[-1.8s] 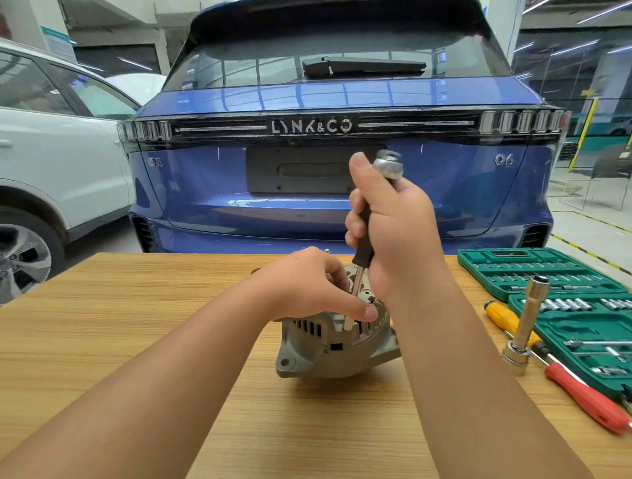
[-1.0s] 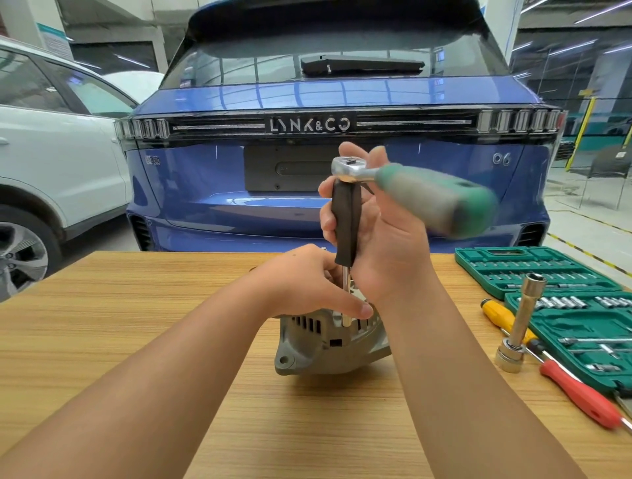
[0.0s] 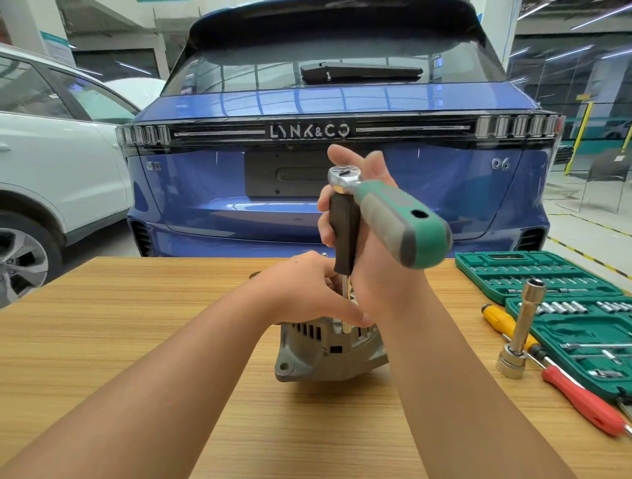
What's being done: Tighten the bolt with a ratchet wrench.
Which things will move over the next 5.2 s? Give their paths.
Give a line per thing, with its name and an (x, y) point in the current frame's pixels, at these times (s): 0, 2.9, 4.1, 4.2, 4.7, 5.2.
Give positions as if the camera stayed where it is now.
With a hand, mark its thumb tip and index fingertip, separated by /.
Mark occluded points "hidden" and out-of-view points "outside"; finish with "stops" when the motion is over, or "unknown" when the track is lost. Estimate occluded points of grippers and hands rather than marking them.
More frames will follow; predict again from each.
ratchet wrench with green-grey handle and socket extension: (355, 188) (371, 174) (376, 174) (390, 175) (358, 186) (387, 176)
right hand: (364, 157)/(320, 152) (347, 166)/(346, 182) (351, 161)/(352, 183) (353, 169)/(355, 191) (348, 187)/(333, 147) (347, 171)/(353, 191)

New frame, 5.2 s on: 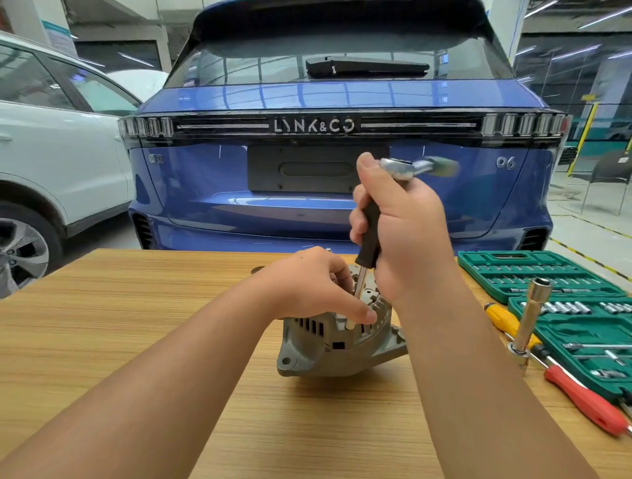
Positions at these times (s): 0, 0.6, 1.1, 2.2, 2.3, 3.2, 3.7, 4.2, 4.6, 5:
ratchet wrench with green-grey handle and socket extension: (397, 170) (384, 176) (400, 168) (394, 175) (360, 178) (409, 173) (369, 182) (406, 171) (376, 180) (382, 180)
left hand: (375, 315)/(349, 300) (373, 315)/(351, 301) (375, 314)/(348, 298) (374, 316)/(345, 304) (374, 317)/(348, 304) (377, 312)/(350, 298) (374, 320)/(344, 294) (376, 315)/(346, 300) (376, 317)/(352, 299) (391, 308)/(359, 302)
right hand: (356, 165)/(362, 185) (361, 168)/(328, 150) (358, 172)/(359, 159) (336, 182)/(353, 135) (331, 186)/(343, 133) (363, 172)/(366, 160) (383, 175)/(345, 137) (348, 176)/(359, 152) (343, 189)/(349, 143) (345, 186)/(357, 130)

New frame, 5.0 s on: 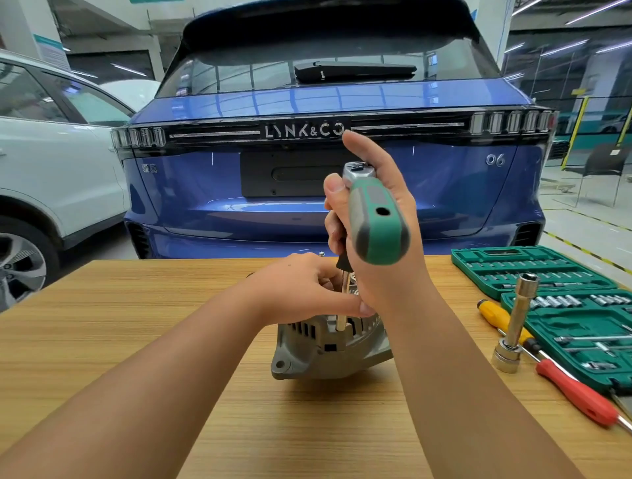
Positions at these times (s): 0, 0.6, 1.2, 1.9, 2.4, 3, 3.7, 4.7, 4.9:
ratchet wrench with green-grey handle and socket extension: (363, 184) (427, 172) (422, 166) (432, 180) (451, 172) (435, 167) (393, 161) (408, 163) (382, 165)
left hand: (379, 309)/(350, 304) (353, 264)/(334, 295) (326, 260)/(322, 256) (369, 282)/(339, 281) (367, 284)/(338, 283) (367, 285)/(341, 283) (361, 279)/(350, 282) (389, 299)/(396, 306) (388, 297)/(392, 312)
right hand: (329, 191)/(336, 137) (382, 158)/(394, 133) (422, 140)/(391, 172) (425, 160)/(416, 188) (440, 161)/(432, 187) (427, 146)/(416, 178) (398, 133)/(359, 164) (374, 151)/(400, 143) (390, 143)/(359, 158)

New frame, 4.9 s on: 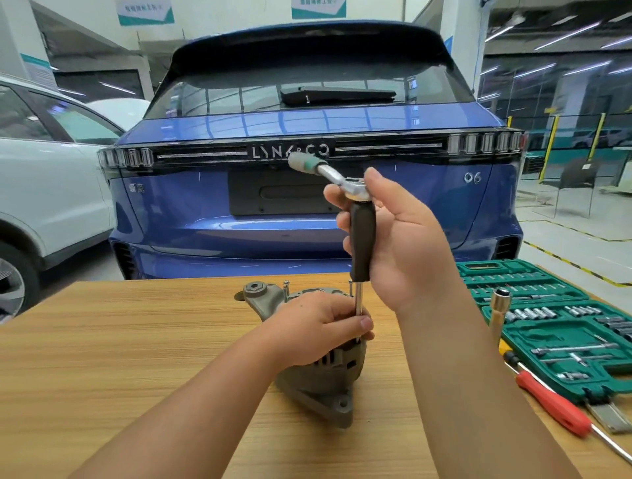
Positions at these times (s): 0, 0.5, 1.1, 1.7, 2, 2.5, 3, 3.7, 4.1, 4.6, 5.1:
ratchet wrench with green-grey handle and socket extension: (357, 193) (356, 205) (370, 199) (373, 190) (353, 200) (379, 189) (379, 195) (374, 204) (368, 202) (357, 205) (392, 190)
right hand: (364, 173)/(337, 186) (333, 212)/(323, 176) (359, 177)/(350, 190) (339, 196)/(347, 176) (351, 190)/(324, 178) (351, 184)/(369, 185) (344, 210)/(344, 177) (366, 174)/(358, 197) (374, 182)/(359, 185) (368, 204)/(335, 181) (369, 174)/(366, 190)

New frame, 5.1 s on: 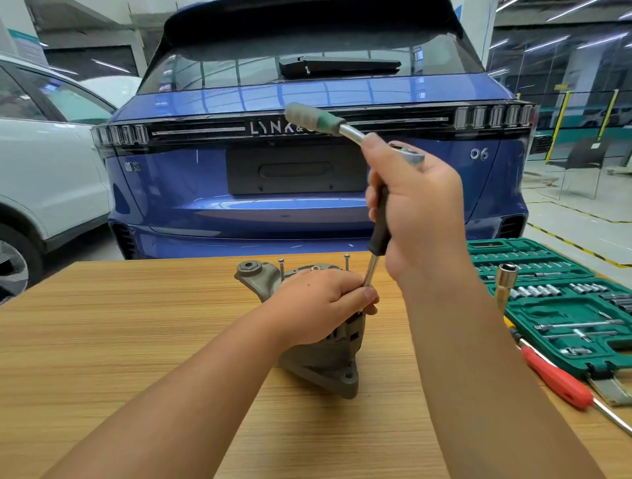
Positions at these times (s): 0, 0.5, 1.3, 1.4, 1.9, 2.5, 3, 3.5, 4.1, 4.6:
ratchet wrench with green-grey handle and socket extension: (397, 156) (400, 157) (354, 160) (384, 159) (398, 158) (351, 163) (377, 163) (383, 163) (377, 167) (364, 172)
right hand: (373, 138)/(369, 158) (365, 161)/(393, 146) (332, 155)/(367, 127) (351, 153)/(381, 132) (366, 157)/(383, 144) (353, 151)/(365, 140) (369, 154)/(389, 146) (393, 141)/(346, 135) (366, 148)/(357, 168) (376, 154)/(349, 153)

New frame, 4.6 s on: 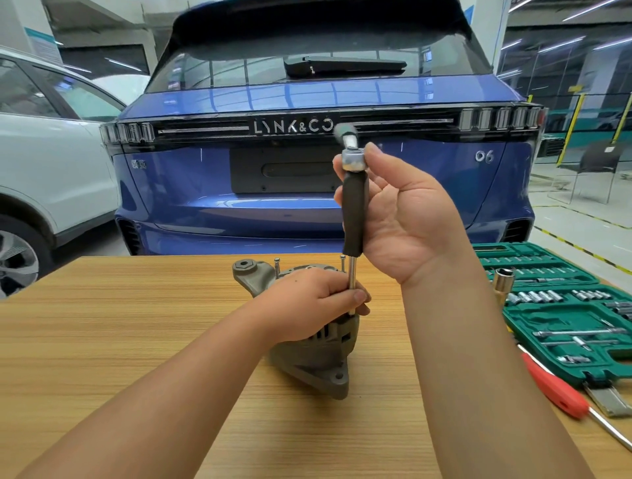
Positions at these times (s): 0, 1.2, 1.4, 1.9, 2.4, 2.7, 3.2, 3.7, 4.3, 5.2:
ratchet wrench with green-grey handle and socket extension: (354, 173) (379, 162) (370, 171) (358, 170) (353, 163) (371, 171) (364, 164) (313, 195) (362, 179) (372, 170)
left hand: (361, 290)/(372, 301) (362, 293)/(383, 309) (363, 292)/(374, 301) (364, 281)/(376, 299) (366, 288)/(385, 302) (360, 288)/(373, 299) (362, 285)/(376, 295) (357, 293)/(366, 300) (353, 296)/(363, 307) (358, 291)/(364, 307)
right hand: (366, 155)/(340, 154) (351, 147)/(376, 138) (377, 139)/(357, 145) (333, 175)/(330, 134) (336, 152)/(363, 142) (380, 145)/(357, 154) (333, 179)/(326, 142) (331, 169)/(316, 145) (366, 145)/(345, 154) (359, 154)/(336, 141)

